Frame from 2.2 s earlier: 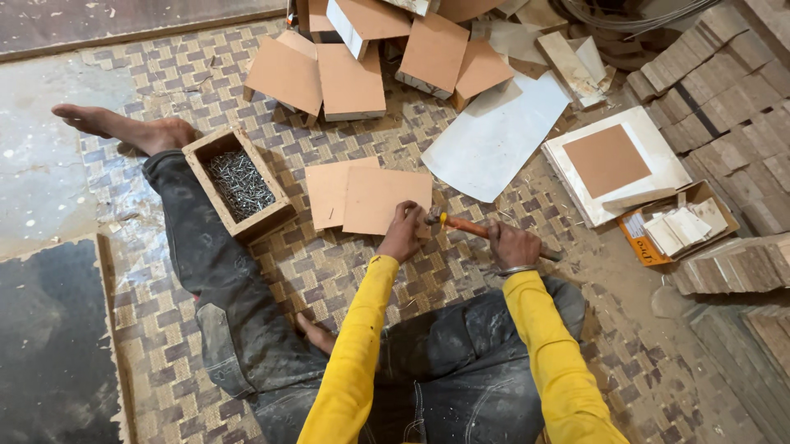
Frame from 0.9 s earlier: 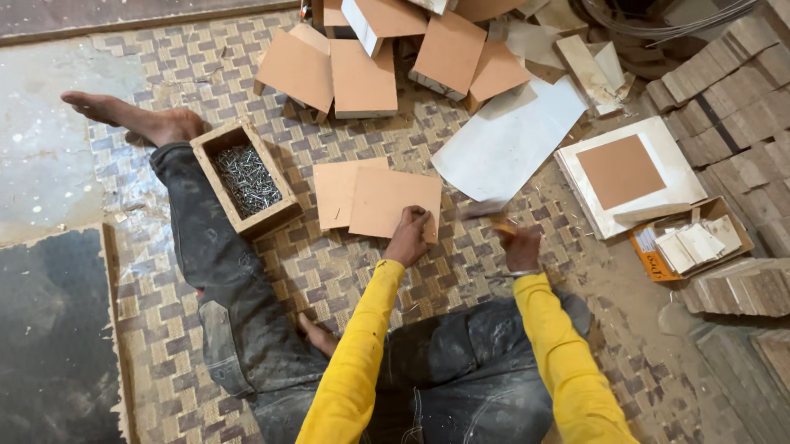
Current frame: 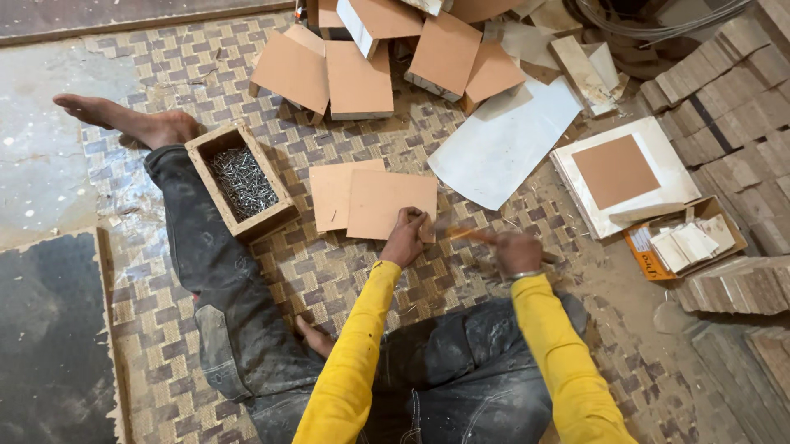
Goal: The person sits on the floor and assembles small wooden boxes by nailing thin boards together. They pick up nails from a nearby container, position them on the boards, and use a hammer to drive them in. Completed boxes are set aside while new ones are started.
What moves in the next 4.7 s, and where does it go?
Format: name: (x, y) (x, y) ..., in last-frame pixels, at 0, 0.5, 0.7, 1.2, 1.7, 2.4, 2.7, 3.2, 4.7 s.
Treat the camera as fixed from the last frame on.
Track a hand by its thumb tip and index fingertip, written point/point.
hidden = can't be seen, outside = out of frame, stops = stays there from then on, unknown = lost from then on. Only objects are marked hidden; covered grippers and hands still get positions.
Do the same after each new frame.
hammer with wooden handle: (491, 241) (505, 256) (512, 262) stops
single steel nail: (333, 216) (333, 216) (333, 216) (333, 216) (333, 216) (333, 216) (333, 216) (333, 216) (391, 185)
left hand: (425, 237)/(429, 209) (427, 241)/(431, 211) (398, 235)/(430, 208) (424, 189)/(413, 171) (452, 201)/(432, 198) (447, 196)/(435, 197) (440, 193)/(430, 187) (447, 194)/(433, 198) (387, 195)/(386, 186)
right hand: (495, 224)/(501, 239) (490, 240)/(498, 225) (441, 220)/(454, 204) (412, 196)/(432, 177) (423, 205)/(442, 188) (436, 209)/(442, 188) (433, 212)/(439, 188) (435, 206)/(444, 182) (430, 203)/(437, 194)

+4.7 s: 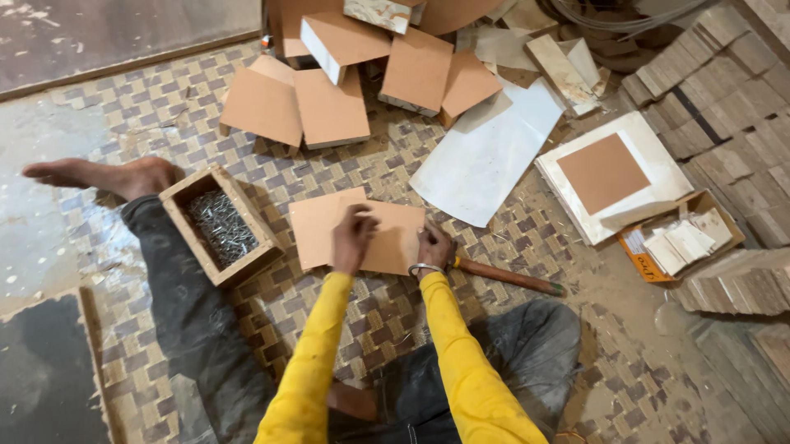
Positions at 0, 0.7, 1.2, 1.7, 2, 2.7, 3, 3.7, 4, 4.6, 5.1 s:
hammer with wooden handle: (504, 275) (504, 275) (504, 275) (504, 275) (504, 275) (504, 275) (503, 278) (482, 242) (477, 245) (475, 247) (481, 240)
left hand: (373, 215)/(371, 206) (413, 212)/(414, 207) (417, 218)/(419, 211) (413, 223)/(416, 204) (414, 224)/(418, 205) (412, 223)/(418, 209) (413, 221)/(420, 212) (418, 221)/(422, 213) stops
right hand: (418, 217)/(424, 207) (418, 224)/(424, 216) (419, 226)/(423, 218) (420, 227)/(424, 216) (420, 229)/(424, 218) (417, 232)/(423, 221) (464, 278)/(477, 253) (467, 241)/(478, 238) (461, 242)/(472, 236) (462, 242)/(471, 234) (471, 238)/(478, 228)

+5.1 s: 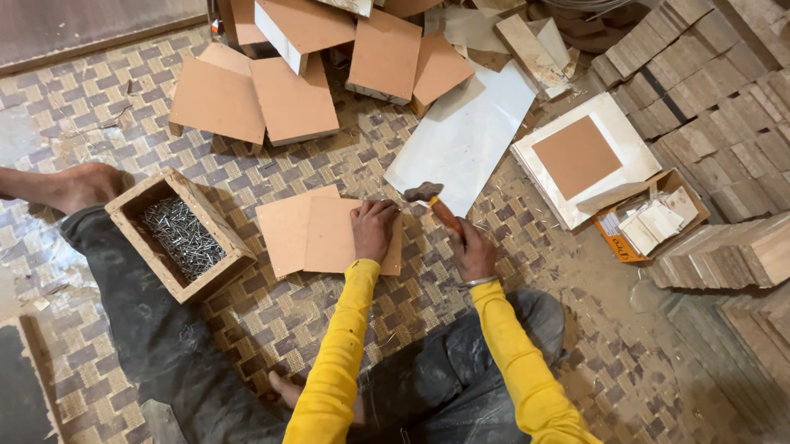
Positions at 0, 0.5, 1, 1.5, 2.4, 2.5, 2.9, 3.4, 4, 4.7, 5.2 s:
hammer with wooden handle: (458, 229) (453, 233) (458, 226) (453, 230) (451, 223) (450, 215) (472, 226) (475, 257) (475, 257) (475, 257) (486, 267)
partly assembled box with tan top board: (353, 237) (353, 237) (353, 237) (353, 237) (353, 237) (353, 237) (353, 237) (348, 235) (411, 246) (404, 254) (375, 256)
left hand: (396, 213)/(397, 206) (396, 213)/(397, 206) (396, 217)/(396, 200) (385, 219)/(378, 178) (391, 211)/(384, 172) (389, 212)/(383, 172) (384, 216)/(382, 181) (312, 236)/(311, 233) (274, 208)/(256, 197) (360, 265)/(354, 264) (380, 273)/(386, 270)
right hand: (448, 227)/(454, 216) (441, 233)/(449, 216) (449, 227)/(457, 212) (442, 229)/(452, 216) (439, 223)/(451, 216) (442, 212)/(452, 205) (459, 228)/(468, 213) (360, 224)/(369, 176) (412, 279)/(411, 257) (446, 252)/(431, 246) (452, 231)/(459, 224)

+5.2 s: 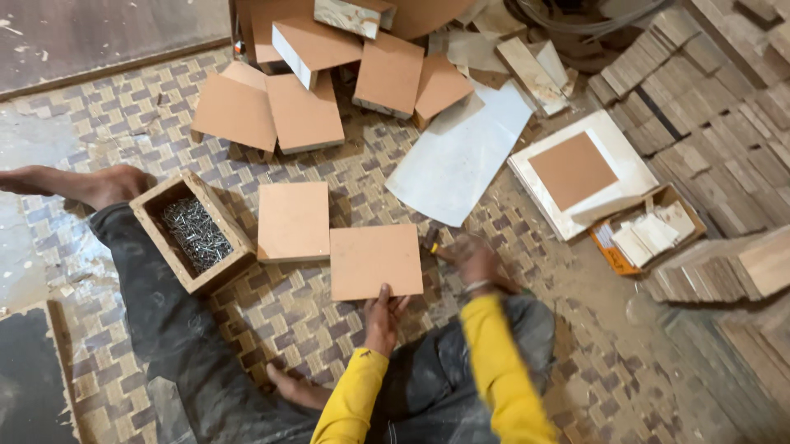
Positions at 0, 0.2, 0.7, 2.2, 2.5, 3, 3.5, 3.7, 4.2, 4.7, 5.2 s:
hammer with wooden handle: (475, 268) (527, 256) stops
narrow pale wooden strip: (607, 208) (607, 208) (607, 208) (620, 207) (602, 205) (428, 244) (467, 250) (479, 286) (432, 273) (427, 264) hidden
thin brown square sheet: (573, 170) (573, 167) (543, 183) (584, 156) stops
left hand: (384, 281)/(390, 278) (380, 287)/(387, 285) (386, 277)/(387, 276) (382, 286)/(385, 283) (388, 284)/(391, 284) (382, 281)/(382, 276) (384, 277)/(384, 272) (385, 277)/(387, 271) (386, 279)/(388, 273) (387, 277)/(389, 272) (383, 266)/(384, 263)
right hand: (456, 243)/(463, 237) (523, 190)/(560, 163) (540, 227)/(547, 206) (573, 210)/(593, 207) (585, 221)/(590, 211) (426, 265)/(437, 244) (455, 267)/(471, 276) (481, 241)/(481, 241) (441, 258)/(425, 228) (412, 294)/(429, 265) (404, 278)/(417, 268)

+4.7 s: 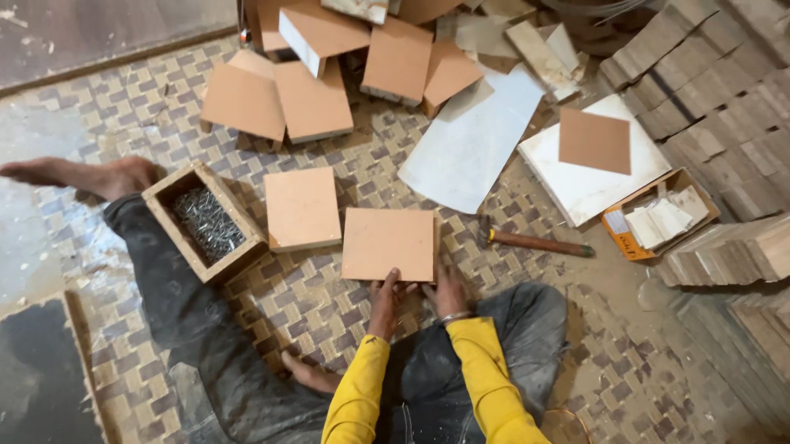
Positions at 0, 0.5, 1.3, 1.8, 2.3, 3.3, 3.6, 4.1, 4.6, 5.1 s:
left hand: (395, 265)/(397, 260) (392, 253)/(392, 250) (395, 243)/(396, 242) (394, 244)/(394, 243) (395, 245)/(397, 245) stops
right hand: (420, 281)/(436, 252) (412, 266)/(425, 256) (416, 259)/(427, 247) (416, 256)/(429, 251) (429, 261)/(430, 247) (426, 260)/(428, 250) stops

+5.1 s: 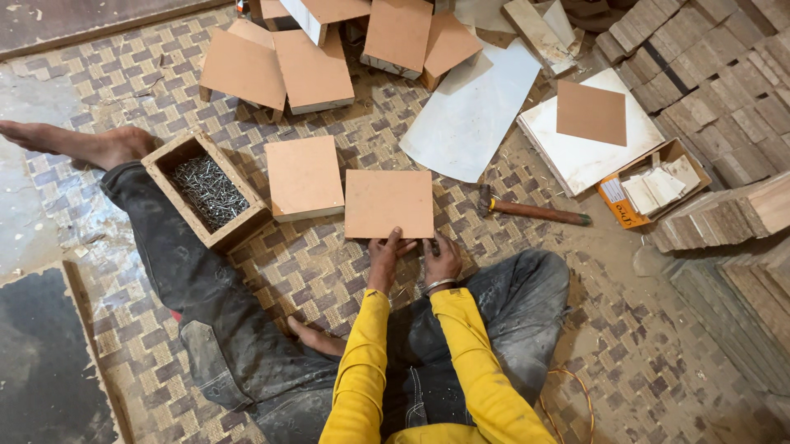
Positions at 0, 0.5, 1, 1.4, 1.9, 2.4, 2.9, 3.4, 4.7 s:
small bunch of steel nails: hidden hidden hidden hidden (271, 171) (302, 183) stops
left hand: (399, 221)/(398, 220) (400, 219)/(397, 217) (251, 193)/(256, 193) (231, 191)/(238, 189) (273, 162)/(273, 157) (304, 170)/(298, 174) (385, 213)/(389, 202) (418, 229)/(419, 222) (412, 238)/(414, 230)
right hand: (423, 231)/(434, 221) (426, 238)/(430, 217) (427, 242)/(426, 220) (427, 244)/(428, 221) (427, 245)/(429, 223) (425, 247)/(428, 223) (421, 248)/(422, 226) (421, 258)/(420, 228) (509, 229)/(524, 233)

